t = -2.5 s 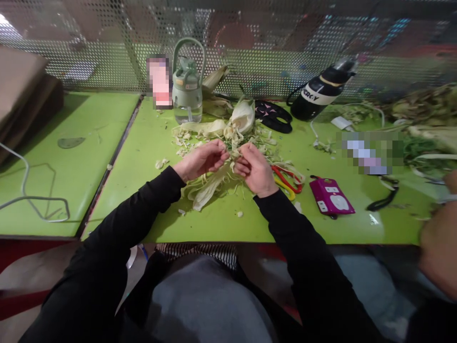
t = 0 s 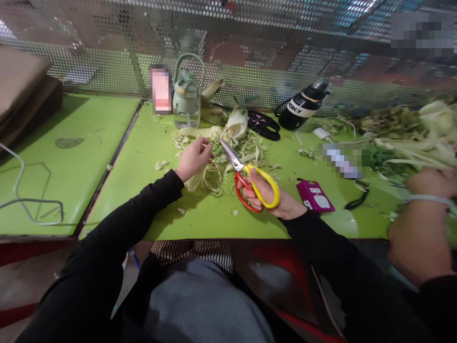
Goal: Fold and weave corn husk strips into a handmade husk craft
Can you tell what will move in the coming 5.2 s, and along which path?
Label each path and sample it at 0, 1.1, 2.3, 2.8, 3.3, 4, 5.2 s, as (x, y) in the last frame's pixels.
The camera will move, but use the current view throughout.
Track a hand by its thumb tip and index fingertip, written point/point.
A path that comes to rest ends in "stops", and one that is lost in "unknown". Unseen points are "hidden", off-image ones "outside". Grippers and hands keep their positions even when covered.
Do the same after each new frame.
scissors with red and yellow handles: (247, 178) (249, 182) (254, 176) (280, 181) stops
pale corn husk strip craft piece: (196, 175) (199, 176) (223, 146) (252, 132) (238, 137) (246, 148) (245, 151)
left hand: (211, 146)/(211, 149) (213, 153)/(209, 150) (221, 149)/(220, 151) (219, 160)/(224, 156) (222, 161)/(225, 168) (228, 165)/(223, 174) (233, 159)/(227, 168)
right hand: (248, 166)/(241, 188) (248, 171)/(241, 193) (251, 173)/(255, 176) (235, 145)/(238, 153) (232, 146)/(235, 143) unknown

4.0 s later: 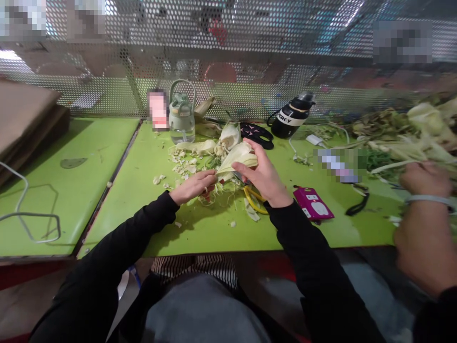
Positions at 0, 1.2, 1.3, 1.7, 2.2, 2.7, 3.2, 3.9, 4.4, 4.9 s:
scissors with red and yellow handles: (253, 195) (253, 195) (253, 195) (253, 195) (250, 189) (249, 187) (256, 176) (224, 180) (221, 195) (244, 180)
pale corn husk strip craft piece: (236, 160) (235, 163) (233, 162) (242, 167) (228, 170) (215, 163) (206, 160) (203, 165) (201, 168) (207, 178)
left hand: (220, 177)/(217, 186) (224, 171)/(220, 180) (225, 170)/(220, 180) (228, 180)/(228, 187) (226, 175)/(224, 186) (212, 167)/(214, 174) (206, 163)/(209, 169) (200, 156)/(205, 155) (207, 154)/(211, 162) (216, 164)/(220, 174)

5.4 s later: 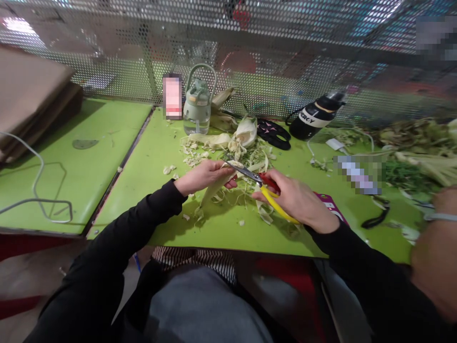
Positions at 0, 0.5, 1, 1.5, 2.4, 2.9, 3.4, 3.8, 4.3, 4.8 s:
scissors with red and yellow handles: (264, 186) (270, 181) (277, 185) stops
pale corn husk strip craft piece: (216, 184) (219, 181) (225, 170) (232, 153) (231, 155) (229, 155) (229, 156) (226, 157) (227, 158) (233, 164)
left hand: (235, 169)/(236, 180) (231, 164)/(236, 173) (223, 147)/(239, 152) (227, 162)/(233, 168) (230, 167)/(227, 164) (229, 162)/(227, 162) (228, 164)/(225, 162) (232, 162)/(228, 163) (234, 173)/(227, 177) (227, 170)/(235, 168)
right hand: (250, 187)/(265, 187) (259, 181)/(276, 187) (223, 181)/(225, 190) (229, 165)/(230, 170) (231, 161)/(238, 165) (238, 159)/(242, 164) (235, 161)/(240, 166) (236, 159)/(240, 163) (227, 165)/(232, 172) (236, 159)/(238, 164)

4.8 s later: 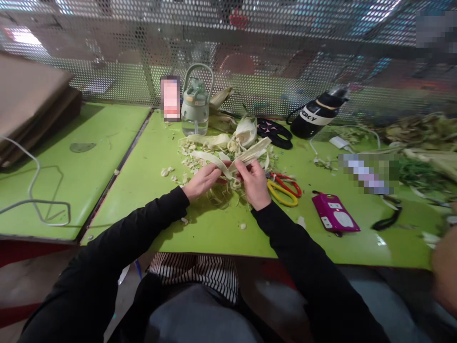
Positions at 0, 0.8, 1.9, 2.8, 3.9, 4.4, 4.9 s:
pale corn husk strip craft piece: (232, 165) (247, 159) (232, 161) (235, 159) stops
left hand: (226, 170)/(235, 169) (227, 167)/(227, 171) (236, 174)/(232, 174) (232, 166)/(229, 178) (231, 166)/(224, 178) (232, 167)/(226, 177) (222, 159)/(228, 165)
right hand: (235, 159)/(237, 165) (231, 164)/(232, 171) (229, 168)/(232, 166) (231, 165)/(237, 171) stops

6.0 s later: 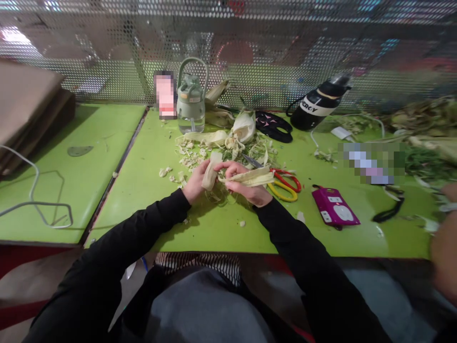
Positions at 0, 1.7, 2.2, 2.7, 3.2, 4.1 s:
pale corn husk strip craft piece: (231, 176) (234, 158) (240, 156) (233, 163) (232, 159) (235, 163)
left hand: (223, 168)/(219, 167) (230, 168)/(228, 173) (220, 158)/(227, 157) (225, 174)/(234, 165) (220, 163)/(224, 169) (219, 159)/(224, 164)
right hand: (225, 183)/(232, 184) (236, 156)/(231, 168) (238, 153)/(237, 157) (238, 155)/(235, 161) (234, 157)/(238, 166) (229, 157)/(227, 168)

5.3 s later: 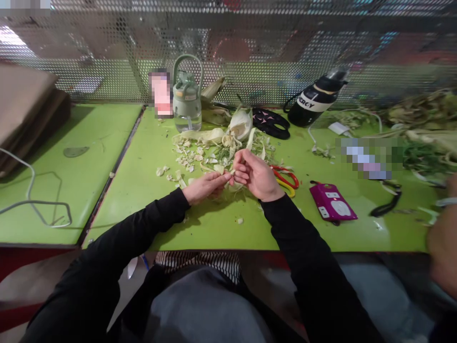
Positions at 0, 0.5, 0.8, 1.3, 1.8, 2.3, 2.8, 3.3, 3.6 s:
pale corn husk strip craft piece: (234, 162) (225, 151) (228, 162) (222, 152) (226, 155) (238, 153) (232, 148) (230, 167) (223, 163)
left hand: (235, 173)/(230, 186) (223, 167)/(218, 172) (229, 174)/(229, 173) (222, 167)/(225, 153) (230, 166)/(230, 166) (230, 167)/(219, 164) (238, 180)/(226, 174) (230, 171)/(229, 163) (227, 169)/(226, 164)
right hand: (240, 148)/(238, 162) (212, 173)/(216, 161) (217, 168)/(219, 158) (231, 153)/(226, 169) (230, 163)/(232, 163) (234, 150)/(228, 155) (228, 154)/(232, 168) (232, 159)/(232, 156) (228, 165)/(234, 166)

